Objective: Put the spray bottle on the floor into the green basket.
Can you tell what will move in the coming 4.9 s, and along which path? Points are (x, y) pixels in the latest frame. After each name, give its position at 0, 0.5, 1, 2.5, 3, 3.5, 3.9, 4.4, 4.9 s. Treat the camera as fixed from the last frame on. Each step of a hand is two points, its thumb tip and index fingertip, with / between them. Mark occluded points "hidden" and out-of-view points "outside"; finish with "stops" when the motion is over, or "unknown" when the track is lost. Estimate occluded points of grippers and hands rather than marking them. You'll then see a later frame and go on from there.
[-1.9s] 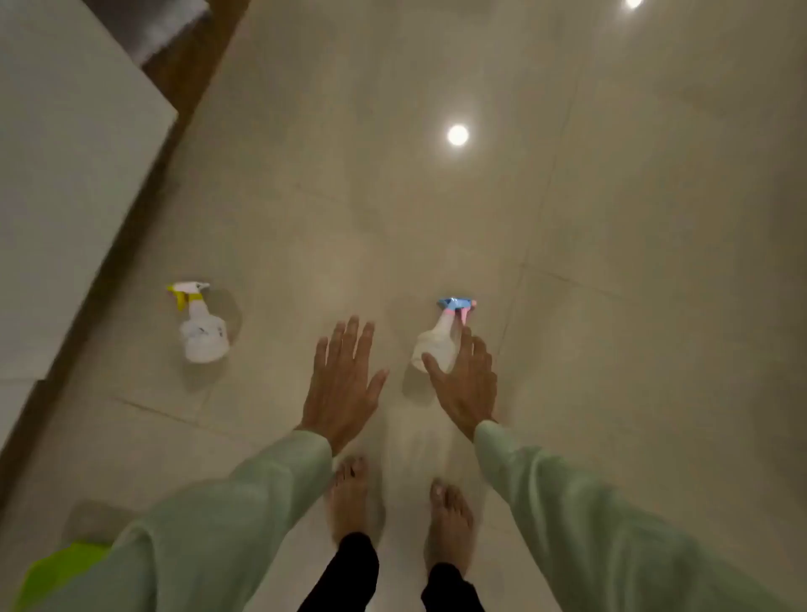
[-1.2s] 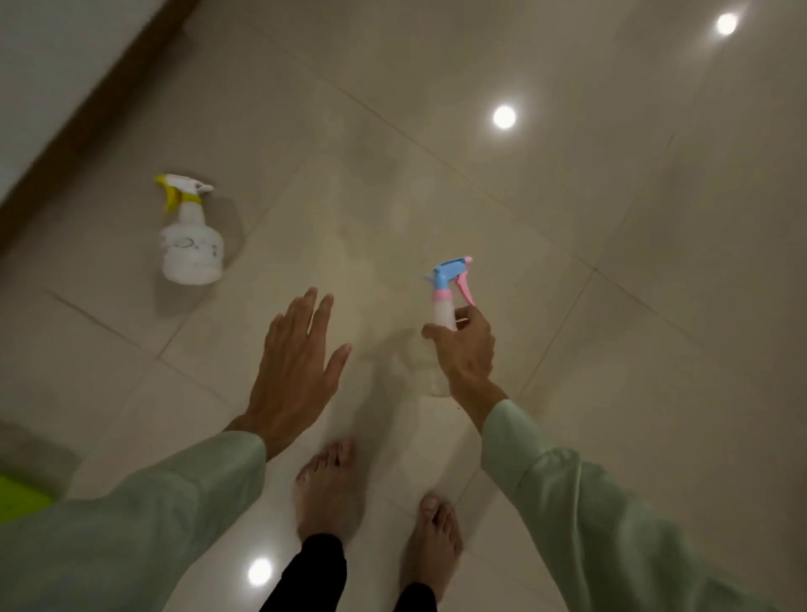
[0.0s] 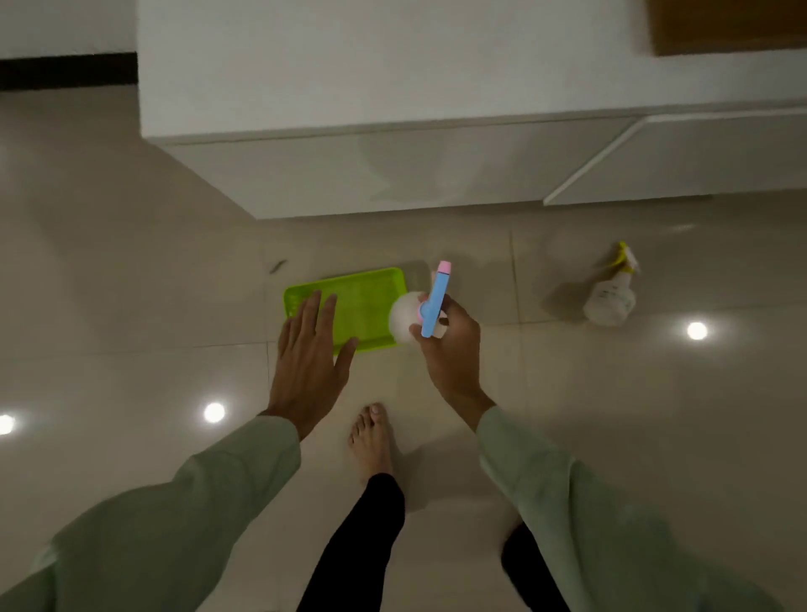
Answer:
spray bottle with blue and pink head: (420, 313) (372, 294) stops
spray bottle with yellow and white head: (613, 293) (613, 293) (613, 293) (602, 295) (587, 289) (376, 282) (307, 308) (310, 306) (318, 307)
left hand: (351, 341)/(328, 300) (336, 306)/(315, 279) (340, 297)/(322, 270) (587, 274)/(578, 247) (536, 272)/(518, 239) (302, 297)/(272, 258) (251, 305)/(226, 277) (257, 308)/(240, 282) (246, 325)/(230, 290)
right hand: (417, 325)/(421, 305) (375, 304)/(370, 294) (383, 314)/(380, 281) (604, 279)/(605, 281) (598, 267)/(593, 267) (372, 279)/(382, 253) (299, 315)/(305, 298) (305, 311)/(310, 300) (289, 334)/(314, 289)

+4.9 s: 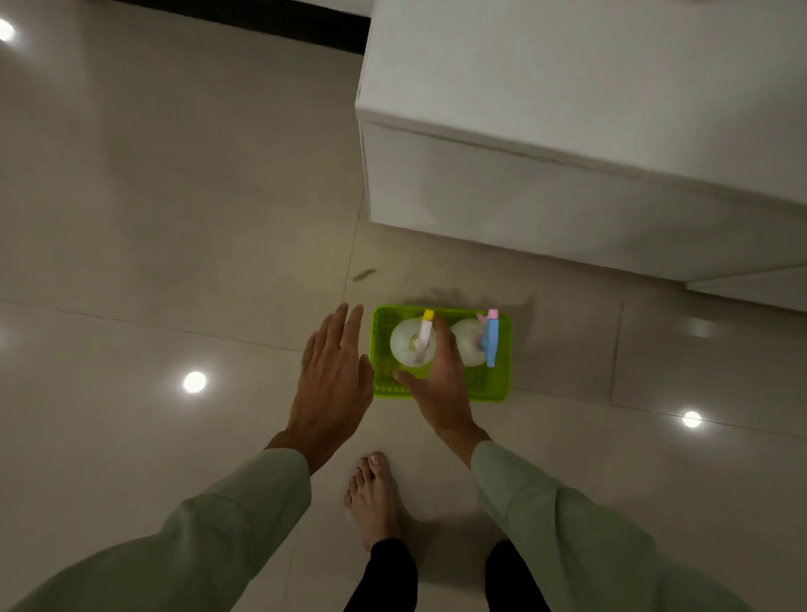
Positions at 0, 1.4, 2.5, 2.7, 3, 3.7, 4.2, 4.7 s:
spray bottle with white head and red collar: hidden outside (606, 260) (557, 395) (484, 406) (450, 363) (442, 368) (442, 371)
left hand: (364, 355)/(354, 306) outside (450, 171)/(444, 72) (443, 307)/(437, 225) (417, 382)/(407, 319) (399, 376)/(392, 332) (403, 364)/(401, 320) (417, 336)/(405, 317)
right hand: (396, 369)/(434, 322) outside (623, 198)/(644, 201) (546, 372)/(587, 353) (472, 412)/(493, 402) (441, 359)/(459, 352) (431, 375)/(447, 365) (423, 379)/(461, 357)

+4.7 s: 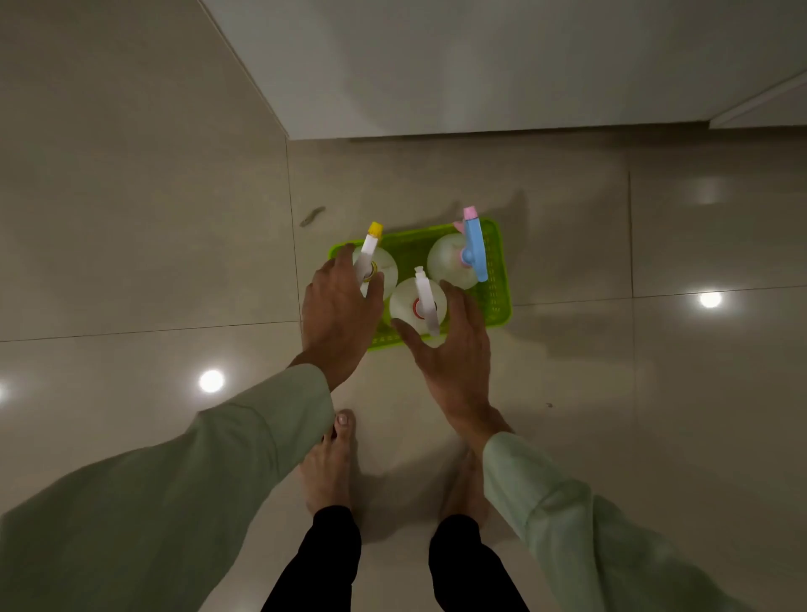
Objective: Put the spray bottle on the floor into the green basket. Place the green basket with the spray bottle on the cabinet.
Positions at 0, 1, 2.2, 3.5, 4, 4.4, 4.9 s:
left hand: (377, 269)/(358, 249) (386, 262)/(350, 250) (365, 257)/(354, 272) (376, 323)/(342, 294) (372, 324)/(340, 288) (363, 323)/(322, 287) (335, 343)/(337, 312)
right hand: (397, 319)/(440, 283) (453, 276)/(489, 264) (467, 249)/(480, 257) (424, 303)/(438, 306) (437, 321)/(465, 291) (480, 303)/(499, 274) (520, 322)/(504, 293)

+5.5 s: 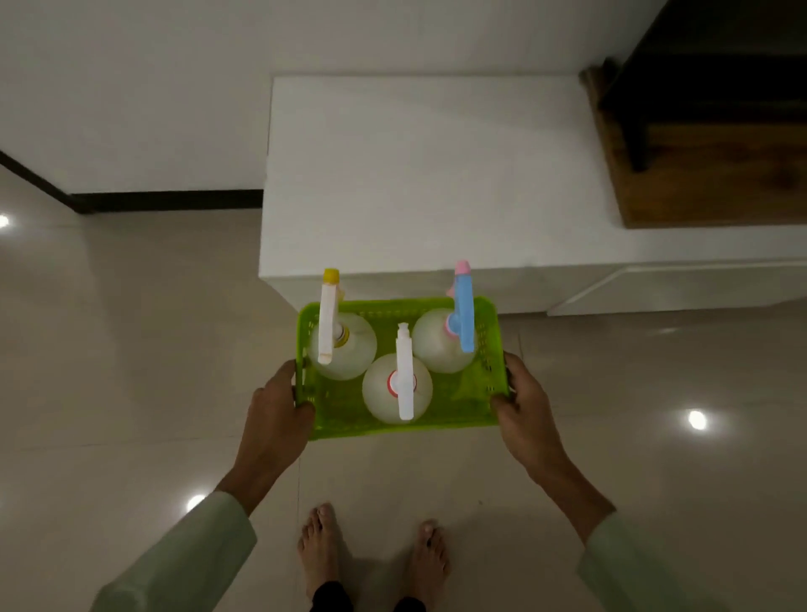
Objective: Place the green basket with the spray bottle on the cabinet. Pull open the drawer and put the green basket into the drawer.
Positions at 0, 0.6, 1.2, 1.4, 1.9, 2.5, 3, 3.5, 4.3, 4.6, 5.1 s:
spray bottle with blue and pink head: (449, 332) (452, 195) (451, 171) stops
spray bottle with yellow and white head: (340, 338) (347, 196) (347, 173) (347, 173) (347, 173) (347, 173) (347, 173) (347, 173) (347, 173) (347, 173) (354, 172)
spray bottle with white head and red collar: (398, 384) (403, 230) (403, 199) stops
green plastic basket: (401, 367) (405, 227) (405, 199) stops
white cabinet drawer: (435, 285) (435, 285) (435, 285) (435, 285) (421, 291) (443, 307) (446, 322) (449, 369) (450, 391) stops
left hand: (299, 410)/(310, 369) (314, 254)/(317, 223) (302, 245)/(307, 246) (353, 325)/(365, 332) (343, 312)/(368, 308) (391, 355)/(391, 339) (399, 362)/(399, 332) (376, 470)/(400, 440) (402, 450)/(402, 410) (350, 256)/(342, 234) (322, 220)/(315, 196)
right hand: (500, 405)/(482, 355) (499, 255)/(483, 219) (526, 243)/(519, 245) (478, 322)/(462, 329) (469, 306)/(439, 310) (443, 350)/(445, 337) (456, 353)/(446, 335) (473, 458)/(457, 437) (467, 431)/(471, 405) (482, 257)/(494, 235) (486, 205)/(493, 181)

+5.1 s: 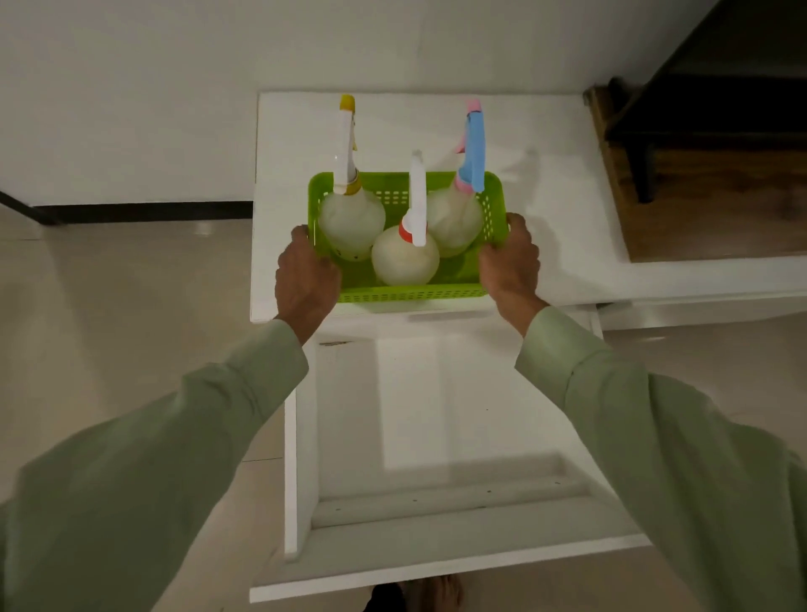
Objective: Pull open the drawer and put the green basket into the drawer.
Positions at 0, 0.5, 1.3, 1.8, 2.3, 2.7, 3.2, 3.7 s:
spray bottle with blue and pink head: (458, 202) (479, 243) (483, 415) (476, 426) (484, 433) stops
spray bottle with yellow and white head: (351, 206) (359, 245) (398, 423) (402, 432) (414, 442) stops
spray bottle with white head and red collar: (407, 244) (426, 294) (449, 462) (444, 467) (453, 474) stops
green plastic basket: (407, 237) (424, 279) (448, 441) (444, 448) (455, 457) stops
white cabinet drawer: (448, 442) (448, 442) (448, 442) (448, 442) (448, 442) (464, 429) (460, 401) (461, 363)
left hand: (319, 267)/(310, 239) (319, 321)/(323, 296) (380, 471)/(373, 442) (388, 466)/(377, 445) (401, 491)/(376, 462) (441, 581)/(451, 547) (424, 523)/(438, 489) (425, 413)/(432, 352)
right hand: (492, 249)/(498, 221) (536, 298)/(517, 272) (532, 456)/(519, 433) (516, 456)/(507, 439) (514, 474)/(515, 450) (516, 568)/(494, 543) (528, 516)/(489, 489) (518, 404)/(475, 351)

